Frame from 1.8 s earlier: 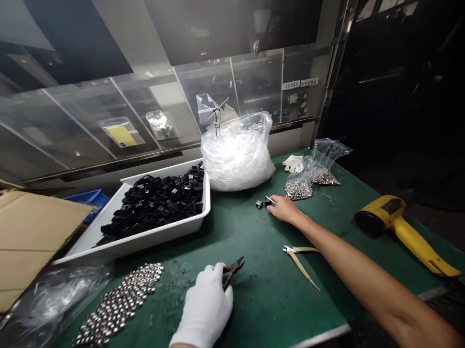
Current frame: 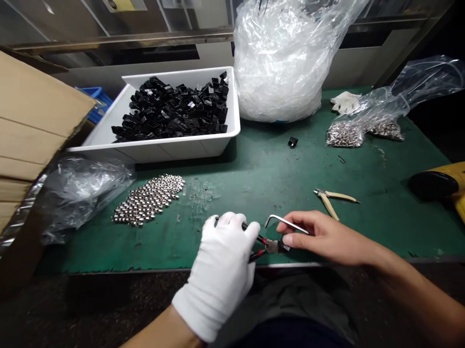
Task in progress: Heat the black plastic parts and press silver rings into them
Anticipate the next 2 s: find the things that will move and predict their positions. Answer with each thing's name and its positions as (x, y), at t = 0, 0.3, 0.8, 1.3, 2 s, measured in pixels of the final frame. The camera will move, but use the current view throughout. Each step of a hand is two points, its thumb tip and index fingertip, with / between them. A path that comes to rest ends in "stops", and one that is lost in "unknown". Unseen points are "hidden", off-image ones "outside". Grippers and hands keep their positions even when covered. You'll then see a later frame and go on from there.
silver hex key: (289, 224) (278, 223) (280, 214) (276, 208) (275, 209)
small black plastic part: (284, 245) (279, 246) (280, 240) (278, 231) (281, 232)
left hand: (248, 248)/(256, 236) (250, 256)/(256, 251) (256, 255)/(260, 251) (256, 252)/(260, 254) (263, 251)/(262, 260)
right hand: (285, 242)/(281, 238) (277, 234)/(280, 245) (280, 226)/(286, 238) (278, 215)/(284, 228) (280, 217)/(285, 230)

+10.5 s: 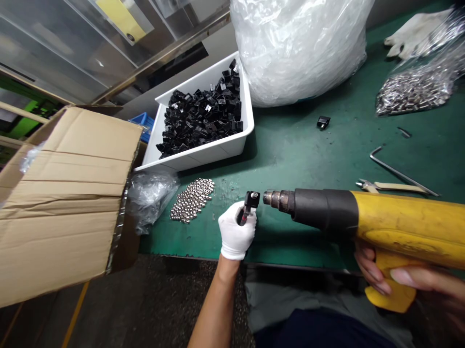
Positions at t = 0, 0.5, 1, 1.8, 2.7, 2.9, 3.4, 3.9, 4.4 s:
red and black pliers: (245, 215) (245, 214) (246, 213) (250, 212) (255, 210) (256, 210) (258, 209) (264, 209) (264, 209)
small black plastic part: (253, 199) (253, 199) (254, 197) (257, 196) (265, 193) (265, 192) (264, 192) (271, 192) (271, 192)
yellow and black heat gun: (389, 224) (389, 224) (389, 224) (392, 221) (406, 220) (411, 218) (419, 219) stops
left hand: (251, 210)/(251, 210) (252, 211)/(252, 210) (252, 209)/(252, 209) (254, 210)/(252, 208) (257, 211)/(255, 205) (257, 211)/(255, 205) (258, 210)/(256, 206) (263, 211)/(262, 206) (263, 211)/(263, 206)
right hand: (400, 267)/(370, 256) (396, 266)/(368, 257) (398, 270)/(367, 258) (405, 268)/(371, 256) (408, 272)/(381, 256) (416, 273)/(383, 257) stops

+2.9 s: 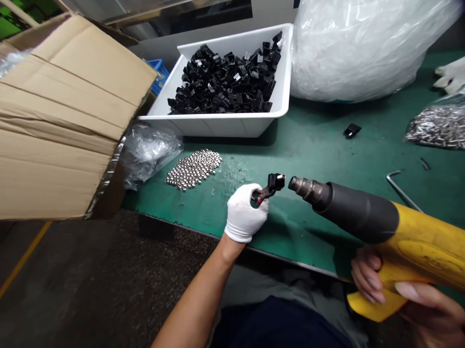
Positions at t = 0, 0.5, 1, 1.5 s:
yellow and black heat gun: (419, 240) (430, 242) stops

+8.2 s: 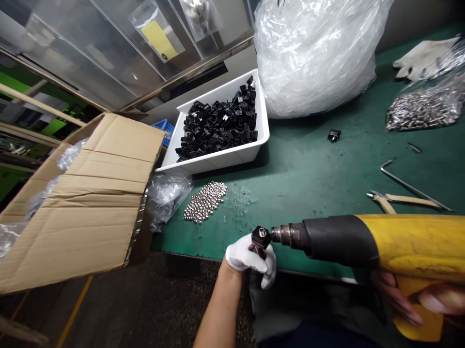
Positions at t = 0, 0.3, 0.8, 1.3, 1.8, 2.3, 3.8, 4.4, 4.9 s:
red and black pliers: (259, 251) (246, 218) (263, 216) (269, 217) stops
small black plastic part: (262, 236) (247, 199) (265, 201) (273, 203) stops
left hand: (264, 271)/(269, 274) (262, 219)/(259, 227) (266, 215)/(261, 219) (272, 216)/(262, 219) stops

